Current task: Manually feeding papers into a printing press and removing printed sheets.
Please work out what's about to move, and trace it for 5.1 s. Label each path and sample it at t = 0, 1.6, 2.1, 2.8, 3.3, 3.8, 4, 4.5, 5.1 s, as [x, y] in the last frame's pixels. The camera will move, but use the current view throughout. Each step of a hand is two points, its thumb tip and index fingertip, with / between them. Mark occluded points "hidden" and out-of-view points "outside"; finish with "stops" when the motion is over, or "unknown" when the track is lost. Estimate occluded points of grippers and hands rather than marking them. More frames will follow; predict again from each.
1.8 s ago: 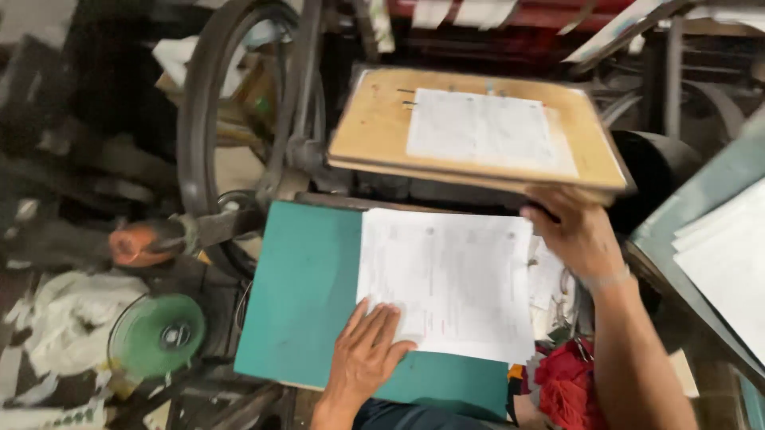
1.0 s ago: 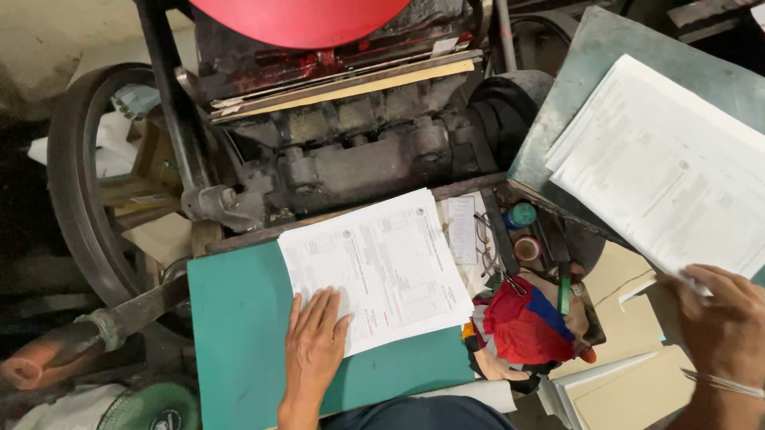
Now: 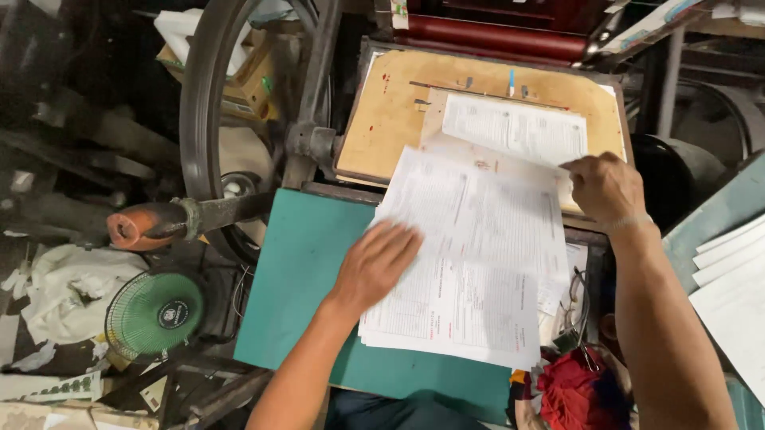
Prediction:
white printed form sheet: [476, 217] [455, 295] [455, 295] hidden hidden hidden hidden hidden hidden
white printed form sheet: [514, 134] [510, 129] [485, 200] [462, 288] [462, 288] [462, 288] [462, 288] hidden hidden
white printed form sheet: hidden [731, 296] [521, 136] hidden hidden [513, 138] [501, 146] [454, 284] [461, 285]
white printed form sheet: hidden hidden hidden outside outside [677, 234] [605, 183] [495, 140] hidden
left hand: [409, 252]/[417, 235] [466, 231]/[467, 199] [414, 235]/[425, 221] [425, 341]/[415, 312] [421, 333]/[411, 305] [490, 222]/[481, 184] [467, 198]/[461, 173] [390, 341]/[406, 323] [421, 330]/[415, 305]
right hand: [576, 174]/[565, 168] [730, 373]/[726, 376] [583, 174]/[572, 169] [690, 333]/[729, 324] outside unknown

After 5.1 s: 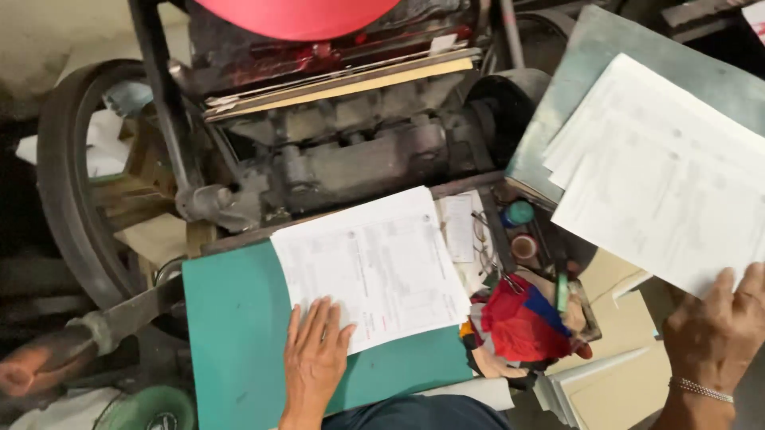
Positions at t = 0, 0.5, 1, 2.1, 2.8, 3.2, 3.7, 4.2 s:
white printed form sheet: hidden hidden [359, 128] [379, 278] [379, 278] [379, 278] hidden hidden
white printed form sheet: [669, 197] [553, 164] [457, 136] hidden [347, 125] [361, 177] [360, 269] [379, 274]
white printed form sheet: hidden hidden hidden [634, 207] [536, 179] [379, 131] [341, 115] hidden
left hand: [351, 327]/[335, 308] [351, 290]/[334, 271] [348, 184]/[339, 169] [354, 332]/[339, 312] [368, 210]/[347, 179] [333, 213]/[334, 202] [346, 342]/[325, 323] [339, 323]/[328, 302]

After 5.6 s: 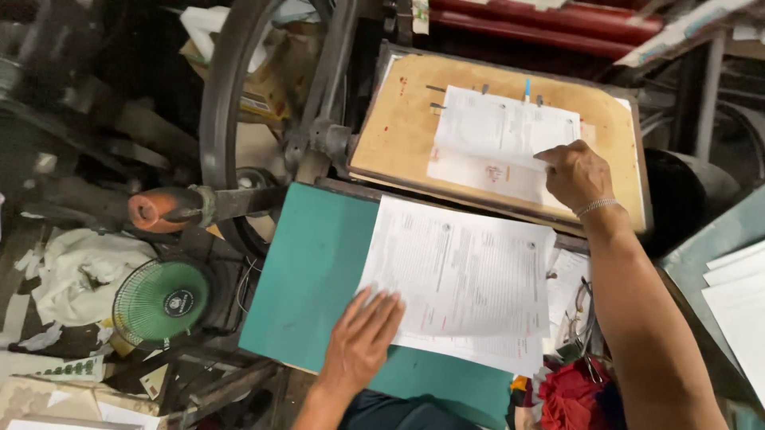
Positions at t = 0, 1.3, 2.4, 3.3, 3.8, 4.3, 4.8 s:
white printed form sheet: [507, 134] [517, 133] [463, 286] [462, 284] [462, 284] hidden hidden
white printed form sheet: hidden hidden hidden [539, 105] [493, 178] [454, 276] [464, 286]
white printed form sheet: hidden hidden outside outside [543, 156] [525, 107] [525, 107]
left hand: [383, 320]/[398, 302] [485, 218]/[482, 184] [410, 326]/[404, 302] [457, 248]/[459, 223] [448, 202]/[452, 192] [399, 336]/[403, 315] [422, 314]/[421, 291]

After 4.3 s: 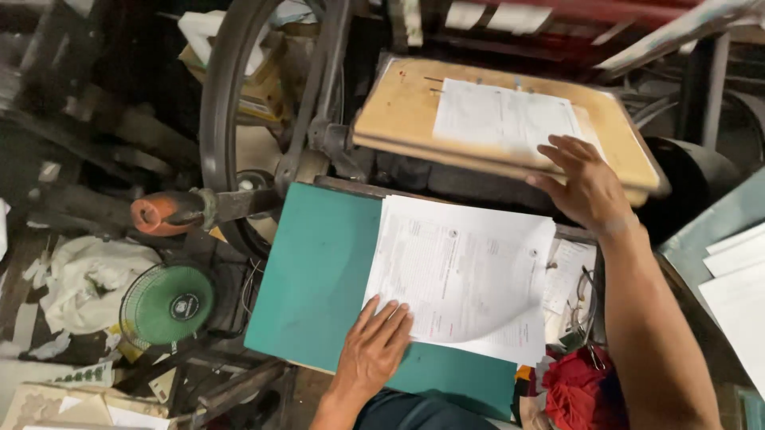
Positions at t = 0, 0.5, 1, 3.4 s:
white printed form sheet: hidden outside outside [529, 134]
left hand: [405, 338]/[409, 317] [428, 316]/[427, 293] [457, 276]/[459, 252] [505, 192]/[493, 147]
right hand: [536, 185]/[547, 155] outside outside [726, 291]/[714, 278]

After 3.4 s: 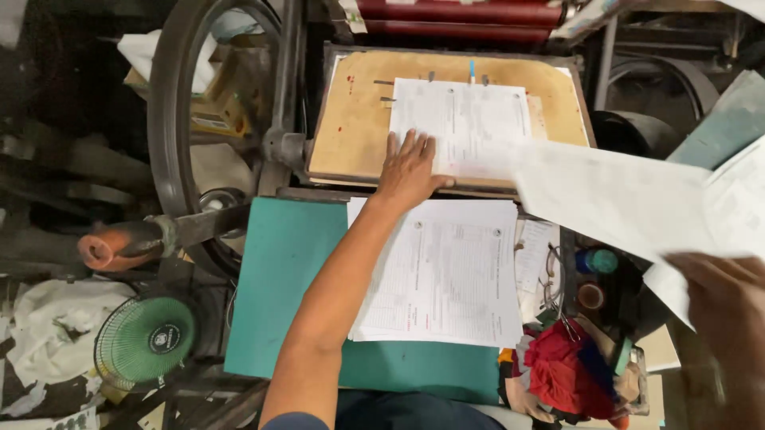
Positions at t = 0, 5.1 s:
left hand: [448, 185]/[429, 142] [368, 308]/[336, 262]
right hand: [653, 251]/[642, 240] [743, 398]/outside

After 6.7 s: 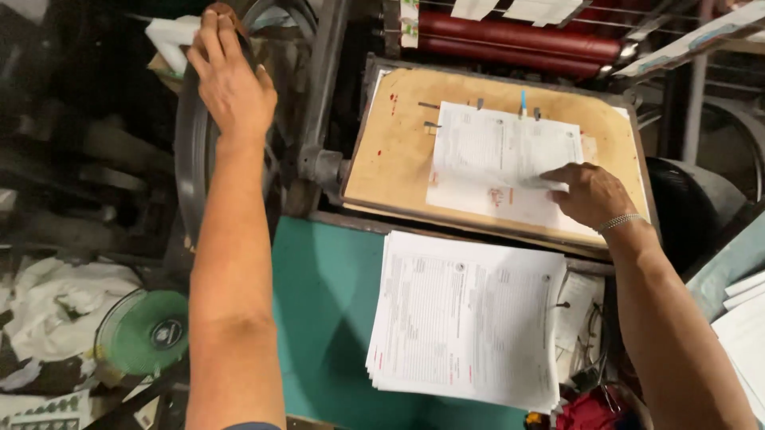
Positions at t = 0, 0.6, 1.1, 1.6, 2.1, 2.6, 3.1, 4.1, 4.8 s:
metal lever with orange handle: [225, 30] [151, 253] stops
white printed form sheet: [507, 155] hidden hidden [517, 158] [495, 240] [460, 316] [466, 317] [466, 317] hidden
white printed form sheet: hidden outside outside [722, 316] [524, 152] [543, 142] [527, 167] [499, 210] [490, 341]
white printed form sheet: hidden hidden hidden hidden hidden outside outside [549, 179] [562, 151]
left hand: [258, 69]/[223, 22] [228, 298]/[180, 285] [446, 344]/[448, 314] [510, 245]/[501, 192] [442, 271]/[449, 248] [427, 382]/[416, 344] [425, 343]/[424, 316] [449, 236]/[458, 221] [424, 367]/[417, 334]
right hand: [549, 190]/[549, 175] outside outside outside/[750, 398] [586, 192]/[572, 187] [614, 329]/[624, 307] outside [616, 233]/[601, 226] [651, 333]/[676, 312]

